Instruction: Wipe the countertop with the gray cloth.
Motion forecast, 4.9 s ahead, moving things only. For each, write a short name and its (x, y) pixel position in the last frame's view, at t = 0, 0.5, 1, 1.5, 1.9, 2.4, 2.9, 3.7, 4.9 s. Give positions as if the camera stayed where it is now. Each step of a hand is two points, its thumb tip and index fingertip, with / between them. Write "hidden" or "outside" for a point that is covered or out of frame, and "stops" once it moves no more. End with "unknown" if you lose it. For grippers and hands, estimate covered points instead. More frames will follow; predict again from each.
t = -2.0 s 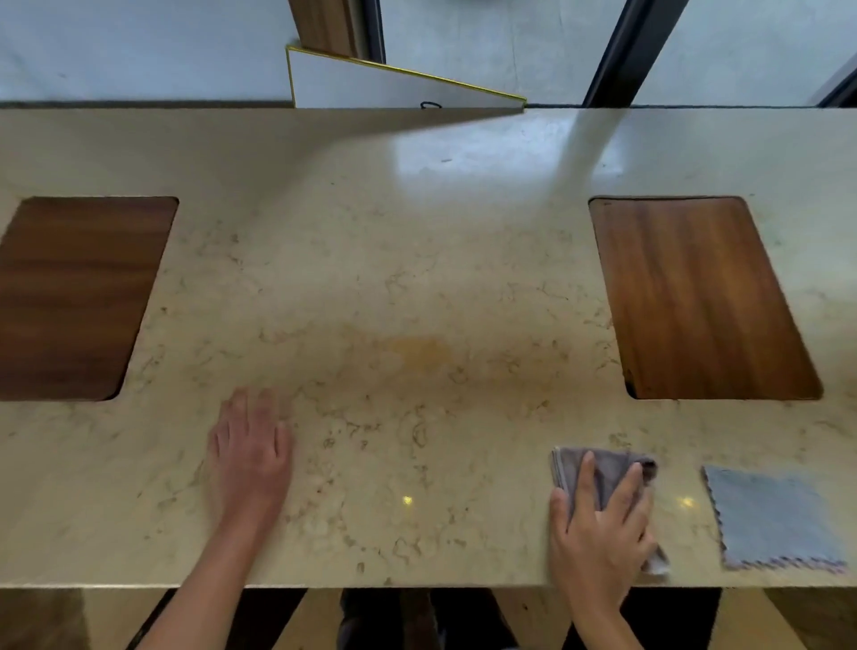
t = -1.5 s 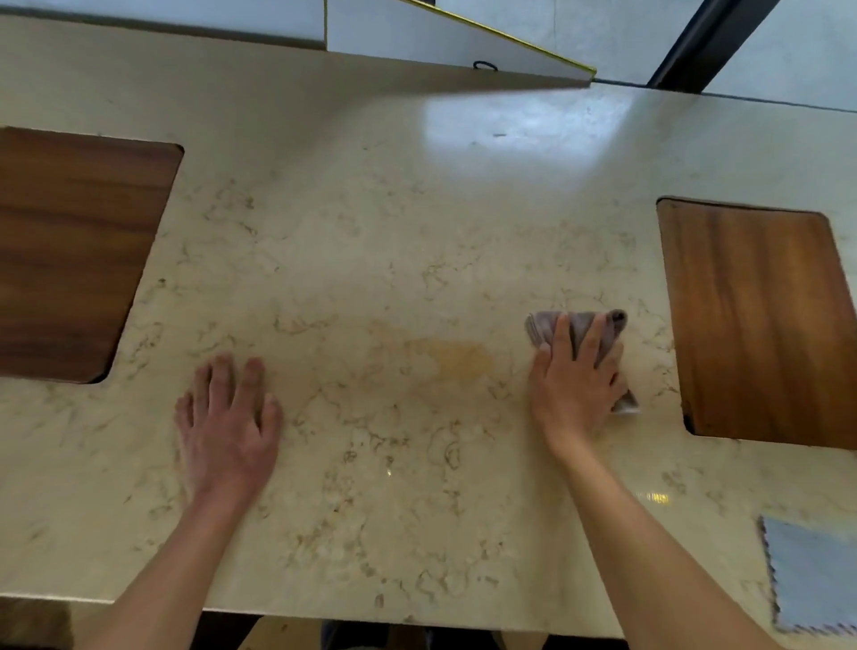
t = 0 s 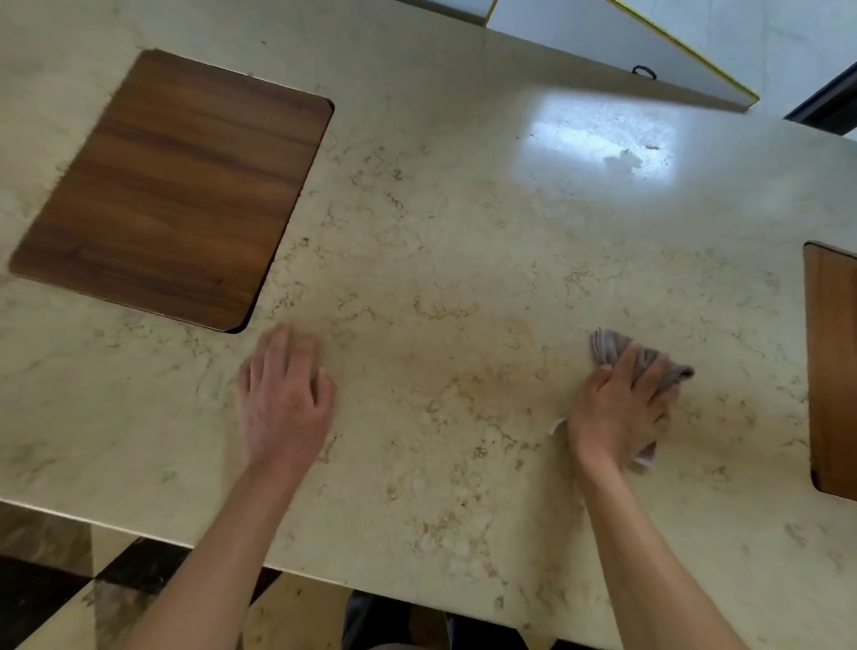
gray cloth: (635, 382) (526, 396) (398, 468) (286, 447) (476, 267) (411, 485) (405, 496) (599, 430) (730, 526)
left hand: (318, 374)/(306, 341) (277, 371)/(262, 334) (264, 377)/(258, 341) (201, 418)/(187, 375) (203, 418)/(189, 374) (200, 420)/(185, 374) (307, 461)/(282, 425) (315, 457)/(284, 420) (503, 433)/(477, 391)
right hand: (616, 374)/(644, 354) (508, 419)/(516, 371) (391, 503)/(368, 461) (271, 493)/(244, 455) (449, 278)/(460, 257) (408, 517)/(376, 482) (397, 528)/(365, 494) (592, 453)/(565, 421) (724, 559)/(694, 525)

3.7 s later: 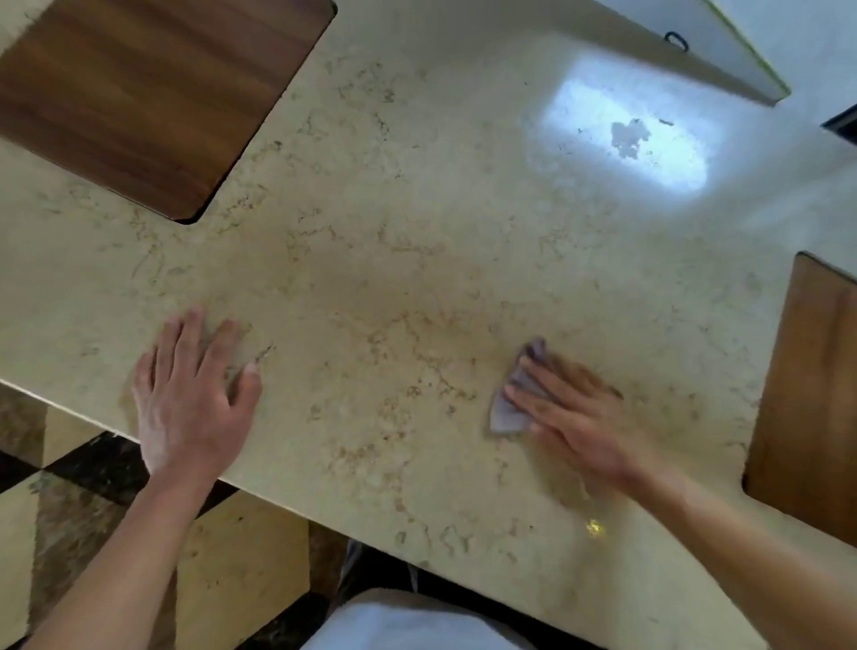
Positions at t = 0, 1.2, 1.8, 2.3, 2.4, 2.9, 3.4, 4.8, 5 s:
gray cloth: (538, 391) (628, 502) (676, 449) (346, 247) (438, 254) (551, 260) (553, 415) (409, 481) (635, 493)
left hand: (246, 365)/(222, 323) (442, 379)/(426, 333) (444, 380)/(425, 331) (393, 393)/(390, 379) (340, 363)/(347, 345) (235, 276)/(225, 231) (320, 236)/(321, 198) (454, 190)/(470, 158) (455, 209)/(463, 161)
right hand: (527, 414)/(508, 378) (635, 541)/(612, 502) (667, 442)/(679, 417) (339, 275)/(324, 239) (419, 273)/(416, 233) (527, 256)/(555, 232) (526, 425)/(542, 391) (393, 508)/(401, 452) (619, 489)/(650, 463)

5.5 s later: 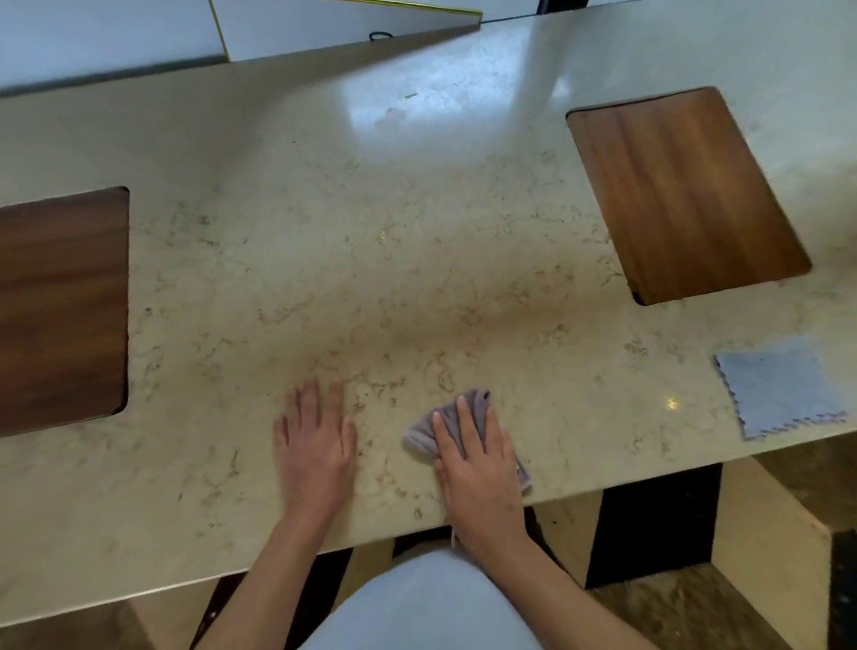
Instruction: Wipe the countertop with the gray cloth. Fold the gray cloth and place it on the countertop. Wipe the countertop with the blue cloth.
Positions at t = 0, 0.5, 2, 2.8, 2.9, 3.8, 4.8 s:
gray cloth: (462, 436) (467, 451) (667, 416) stops
blue cloth with scalloped edge: (779, 389) (779, 389) (779, 389) (783, 385) (791, 368) (579, 505) (555, 439)
left hand: (348, 421)/(332, 387) (419, 426)/(397, 411) (618, 375)/(607, 352) (720, 347)/(720, 352) (728, 331)/(733, 339) (498, 477)/(510, 485) (235, 484)/(227, 465)
right hand: (439, 462)/(438, 417) (478, 397)/(482, 391) (763, 324)/(748, 315) (811, 339)/(827, 340) (823, 325)/(836, 326) (628, 455)/(614, 455) (517, 409)/(568, 398)

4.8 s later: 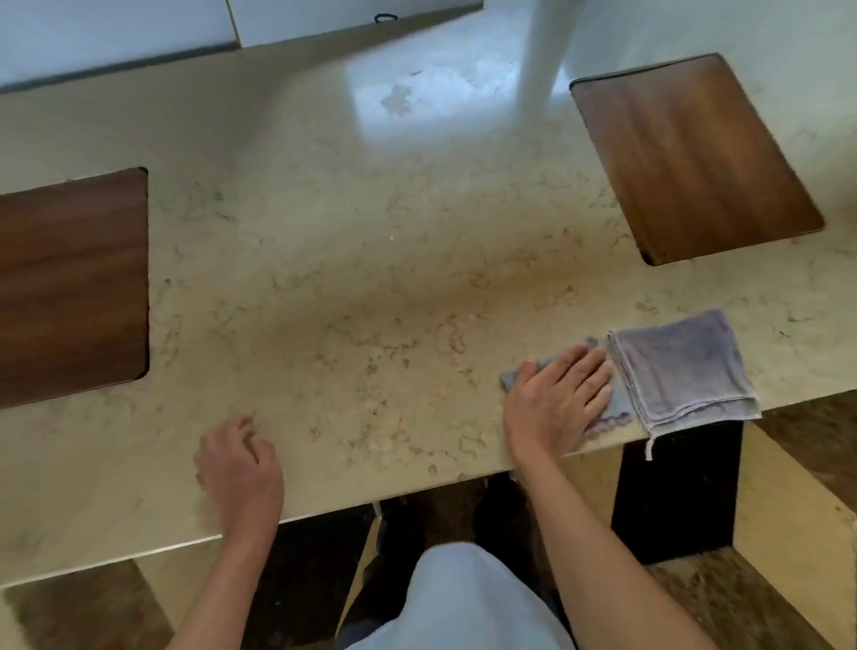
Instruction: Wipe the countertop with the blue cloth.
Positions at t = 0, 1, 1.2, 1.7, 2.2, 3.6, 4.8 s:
blue cloth with scalloped edge: (569, 395) (515, 421) (460, 404) (421, 397) (210, 370) (230, 276) (295, 283)
left hand: (255, 441)/(247, 424) (224, 438)/(203, 405) (225, 438)/(203, 404) (140, 469)/(123, 440) (140, 474)/(129, 446) (176, 425)/(152, 406) (164, 427)/(143, 406)
right hand: (530, 367)/(581, 355) (487, 417)/(505, 375) (418, 368)/(448, 329) (391, 373)/(417, 335) (191, 398)/(178, 375) (236, 306)/(200, 297) (292, 314)/(259, 308)

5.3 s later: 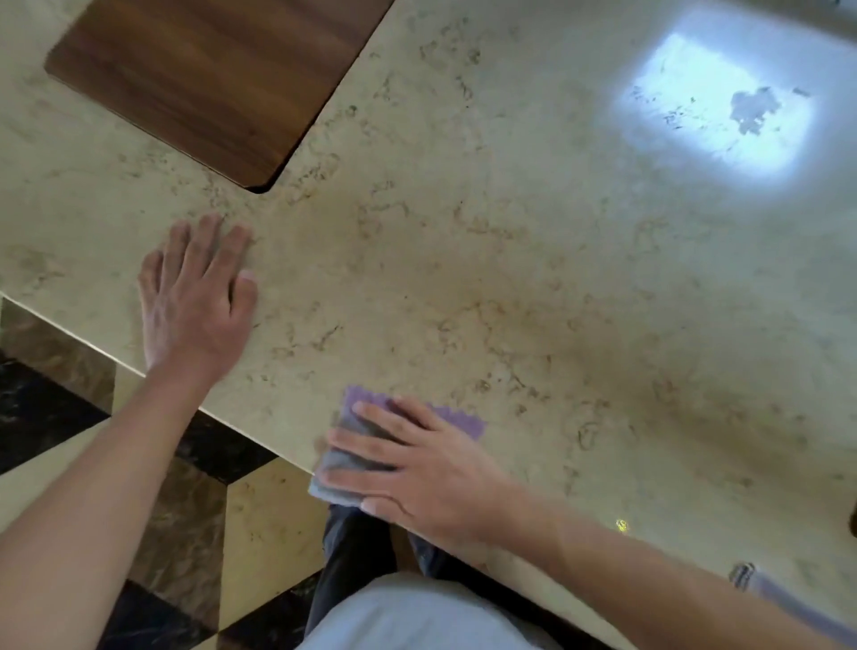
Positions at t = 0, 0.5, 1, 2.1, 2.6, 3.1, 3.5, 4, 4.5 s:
blue cloth with scalloped edge: (388, 449) (399, 418) (543, 270) (748, 320) (836, 448) (747, 456) (460, 401) (513, 393) (556, 478)
left hand: (244, 273)/(237, 227) (390, 237)/(393, 191) (452, 214)/(459, 172) (655, 153)/(675, 117) (672, 161)/(698, 134) (670, 160)/(696, 137) (591, 242)/(613, 197) (493, 282)/(515, 240) (493, 281)/(517, 237)
right hand: (363, 492)/(334, 467) (364, 464)/(334, 422) (495, 278)/(494, 232) (701, 291)/(740, 257) (829, 405)/outside (716, 425)/(747, 393) (427, 394)/(438, 354) (474, 376)/(492, 330) (521, 440)/(578, 414)

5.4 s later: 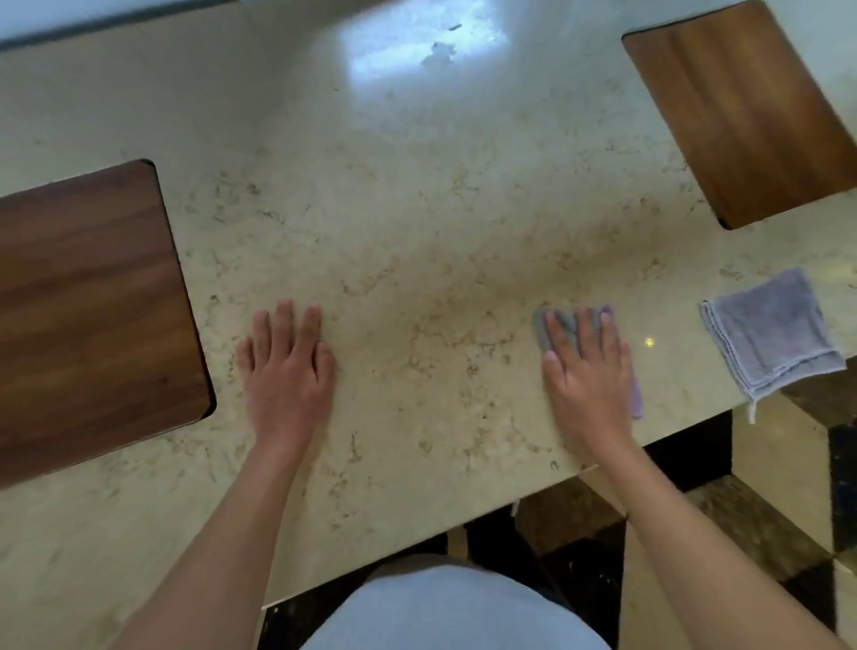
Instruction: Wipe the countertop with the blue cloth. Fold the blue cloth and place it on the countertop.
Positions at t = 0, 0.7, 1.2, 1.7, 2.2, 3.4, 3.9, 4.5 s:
blue cloth with scalloped edge: (587, 355) (490, 433) (496, 443) (506, 435) (502, 429) (494, 430) (675, 398) outside
left hand: (320, 349)/(307, 312) (416, 390)/(421, 366) (481, 393)/(483, 382) (488, 374)/(492, 373) (492, 370)/(503, 361) (495, 370)/(503, 371) (610, 357)/(623, 355) outside
right hand: (552, 355)/(559, 314) (566, 430)/(553, 414) (499, 484)/(514, 493) (555, 473)/(558, 476) (542, 454)/(556, 460) (539, 465)/(550, 466) (741, 426)/(769, 437) outside

